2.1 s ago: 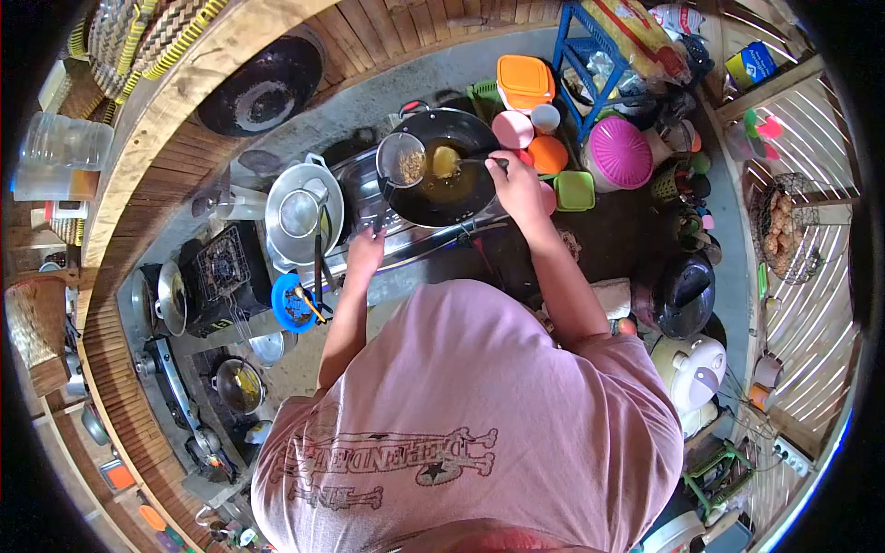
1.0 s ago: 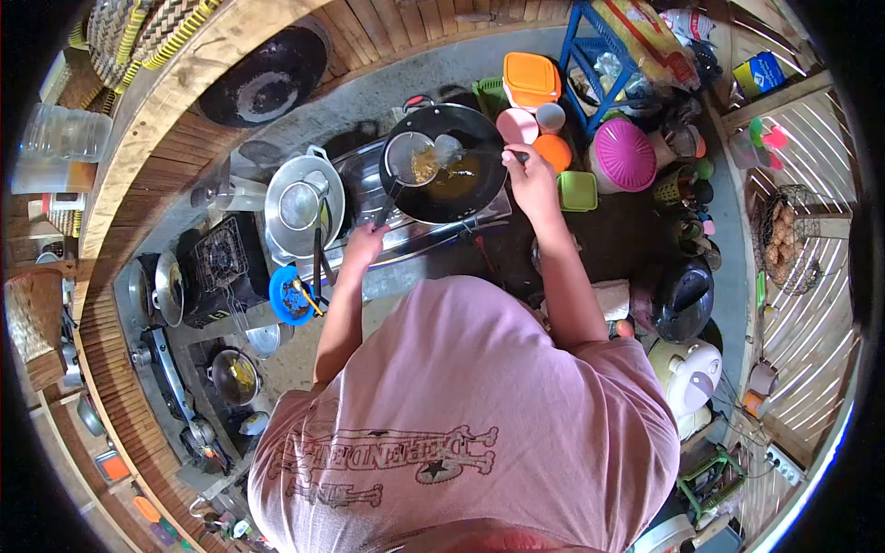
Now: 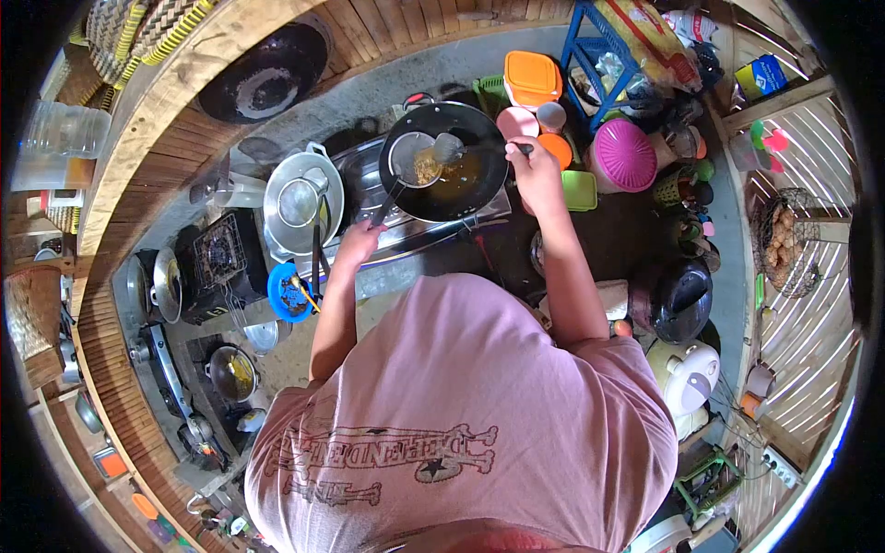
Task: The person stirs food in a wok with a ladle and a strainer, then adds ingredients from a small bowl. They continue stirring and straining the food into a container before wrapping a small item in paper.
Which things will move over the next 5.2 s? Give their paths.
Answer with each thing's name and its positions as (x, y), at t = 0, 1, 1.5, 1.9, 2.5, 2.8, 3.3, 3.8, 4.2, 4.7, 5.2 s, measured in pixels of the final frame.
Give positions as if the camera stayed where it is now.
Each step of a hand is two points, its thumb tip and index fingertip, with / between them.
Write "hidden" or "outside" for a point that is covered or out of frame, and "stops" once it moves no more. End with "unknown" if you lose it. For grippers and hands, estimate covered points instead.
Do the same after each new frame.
mesh strainer with flat silver handle: (415, 159) (417, 162) (418, 163) (418, 163) (417, 164) (414, 163) (409, 150) (397, 119) (389, 121) (393, 138) (396, 143)
metal ladle with dark handle: (470, 148) (467, 156) (468, 162) (479, 173) (485, 177) (465, 176) (489, 135) (489, 141) (469, 175) (463, 177) (488, 160)
left hand: (379, 225)/(381, 228) (379, 228)/(380, 230) (381, 229)/(383, 232) (379, 228)/(383, 230) (377, 229)/(381, 231) (375, 231)/(379, 232) (372, 223)/(380, 224) (354, 216)/(367, 213) (373, 221)/(383, 226) (381, 233)/(391, 239) (386, 231)/(396, 239)
right hand: (510, 144)/(515, 141) (503, 157)/(506, 152) (501, 161)/(506, 157) (505, 162)/(511, 158) (505, 166)/(512, 163) (487, 177)/(494, 170) (525, 163)/(530, 153) (527, 174)/(531, 164) (513, 208)/(512, 197) (514, 218)/(513, 201) (509, 237)/(512, 221)

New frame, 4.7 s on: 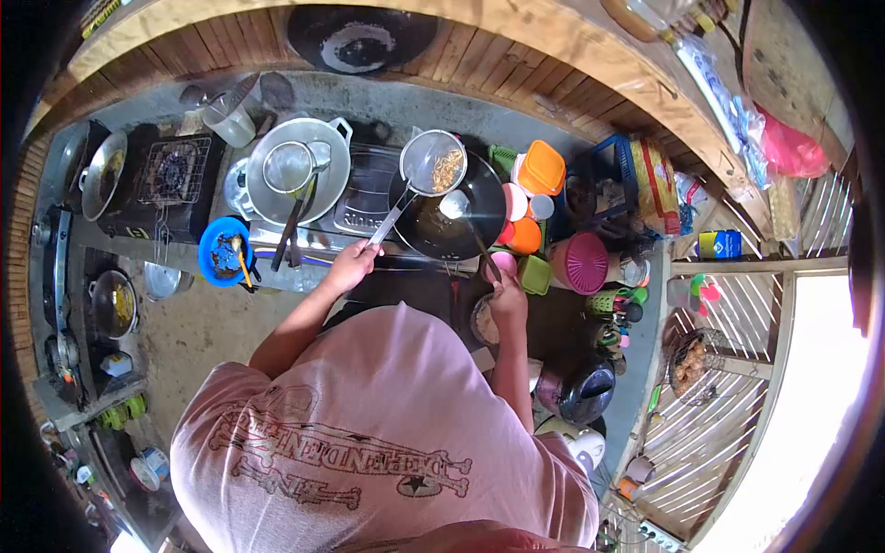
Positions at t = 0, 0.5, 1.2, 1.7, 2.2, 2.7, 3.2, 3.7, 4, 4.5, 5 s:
mesh strainer with flat silver handle: (433, 163) (433, 169) (439, 178) (442, 181) (441, 182) (441, 182) (440, 177) (442, 176) (442, 174) (441, 167) (439, 161)
metal ladle with dark handle: (467, 227) (496, 223) (473, 224) (474, 226) (481, 222) (488, 219) (495, 220) (492, 218) (485, 220) (484, 217) (480, 229)
right hand: (495, 280)/(499, 266) (485, 294)/(491, 282) (481, 292)/(484, 279) (481, 292)/(484, 278) (486, 288)/(494, 274) (491, 282)/(497, 272) (492, 281)/(499, 269) (491, 282)/(498, 269) (490, 283)/(498, 271) (485, 284)/(494, 273) (487, 294)/(496, 280)

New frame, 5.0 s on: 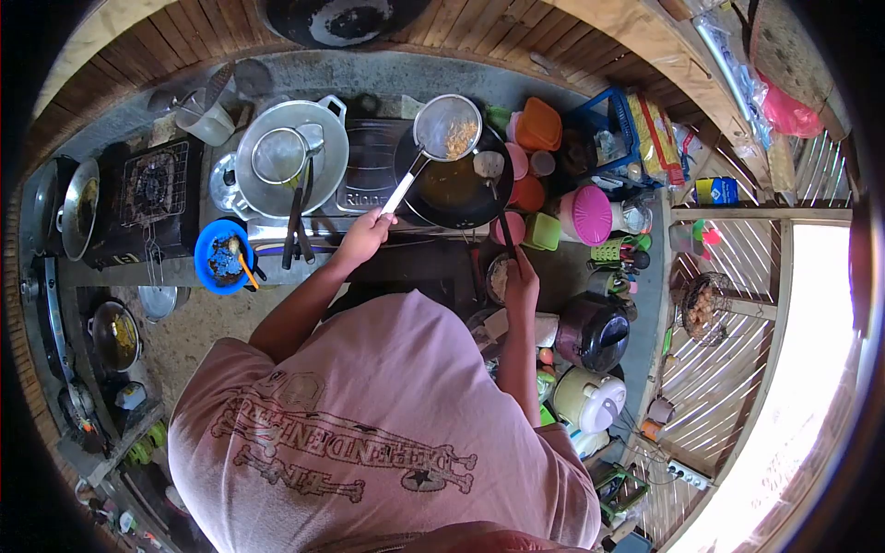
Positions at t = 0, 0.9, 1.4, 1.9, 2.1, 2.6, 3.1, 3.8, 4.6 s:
mesh strainer with flat silver handle: (447, 129) (448, 158) (446, 171) (438, 165) (437, 165) (439, 157) (438, 155) (443, 152) (445, 151)
metal ladle with dark handle: (496, 194) (471, 201) (472, 208) (468, 199) stops
left hand: (389, 211)/(392, 220) (389, 228)/(392, 238) (391, 238)/(394, 247) (391, 233)/(396, 239) (391, 232)/(395, 238) (388, 234)/(392, 238) (389, 231)/(394, 237) (387, 227)/(393, 236) (382, 251)/(376, 257)
right hand: (512, 258)/(517, 243) (494, 243)/(494, 228) (500, 241)/(506, 229) (499, 237)/(506, 226) (499, 237)/(506, 226) (500, 239)/(511, 227) (503, 240)/(511, 229) (501, 240)/(512, 229) (529, 257)/(537, 244)

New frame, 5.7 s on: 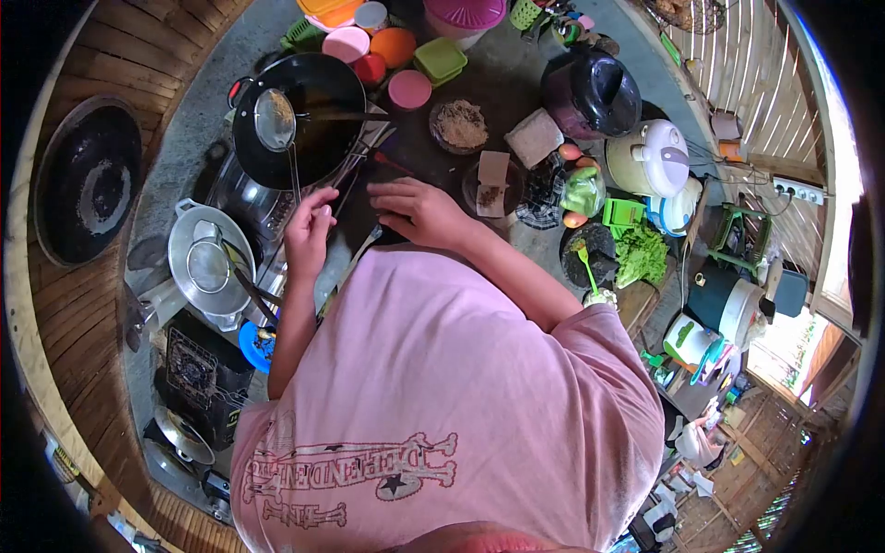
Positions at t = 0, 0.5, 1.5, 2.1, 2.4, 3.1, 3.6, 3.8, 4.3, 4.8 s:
folded brown paper with fried bits: (492, 184) (492, 184) (492, 184) (491, 178) (481, 181) (487, 176) (478, 183) (476, 183) stops
left hand: (325, 202)/(323, 181) (350, 198)/(351, 184) (433, 203)/(436, 198) (455, 199)/(451, 191) (461, 190)/(459, 179) (483, 186)/(476, 181) (485, 185)/(478, 185) stops
right hand: (386, 215)/(375, 196) (407, 201)/(395, 185) (519, 194)/(522, 191) (521, 178)/(522, 171) (515, 188)/(516, 181) (515, 188)/(517, 186) (512, 181)/(519, 185) (514, 178)/(521, 185) (511, 190)/(516, 193) (508, 194)/(509, 196)

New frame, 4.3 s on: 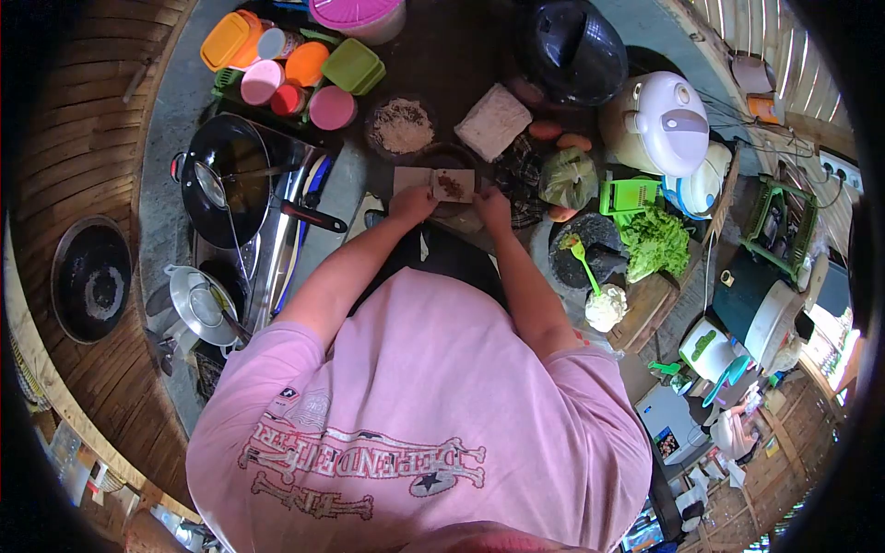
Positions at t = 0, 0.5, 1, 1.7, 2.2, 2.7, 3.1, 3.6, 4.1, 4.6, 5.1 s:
mesh strainer with flat silver handle: (210, 184) (210, 184) (210, 184) (210, 184) (210, 184) (210, 184) (210, 184) (209, 186) (171, 185) (161, 197) (174, 192)
metal ladle with dark handle: (253, 173) (253, 173) (253, 173) (253, 173) (253, 173) (253, 173) (253, 173) (246, 172) (235, 186) (261, 197) (273, 209)
left hand: (435, 196)/(428, 195) (436, 197)/(430, 196) (435, 196)/(429, 194) (435, 194)/(428, 194) (428, 208)/(421, 206) (316, 278)/(321, 281) (227, 276)/(240, 281) (236, 255)/(251, 257) (211, 284)/(220, 282) (204, 293)/(211, 295) (214, 290)/(220, 293)
right hand: (474, 190)/(483, 191) (471, 195)/(474, 196) (467, 198)/(472, 198) (468, 198)/(473, 196) (470, 188)/(481, 191) (415, 154)/(425, 156) (309, 174)/(313, 162) (271, 184)/(268, 167) (272, 207)/(267, 191) (299, 225)/(296, 210) (294, 236)/(300, 219)

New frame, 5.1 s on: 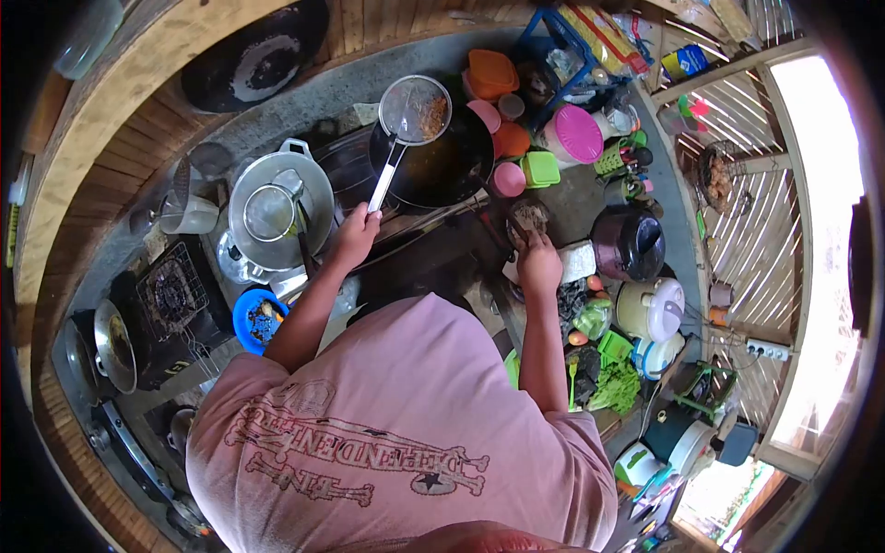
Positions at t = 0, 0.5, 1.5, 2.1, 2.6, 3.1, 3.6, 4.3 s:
mesh strainer with flat silver handle: (415, 111) (443, 113) (549, 261) (544, 267) stops
metal ladle with dark handle: (505, 210) (525, 189) (588, 307) (565, 307) (573, 307) (560, 309) stops
left hand: (378, 209)/(372, 217) (397, 212)/(391, 219) (501, 318)/(491, 315) stops
right hand: (524, 238)/(530, 233) (543, 250)/(542, 249) (587, 362)/(587, 357) (572, 346)/(575, 337) (579, 346)/(581, 337) (570, 347)/(571, 339) stops

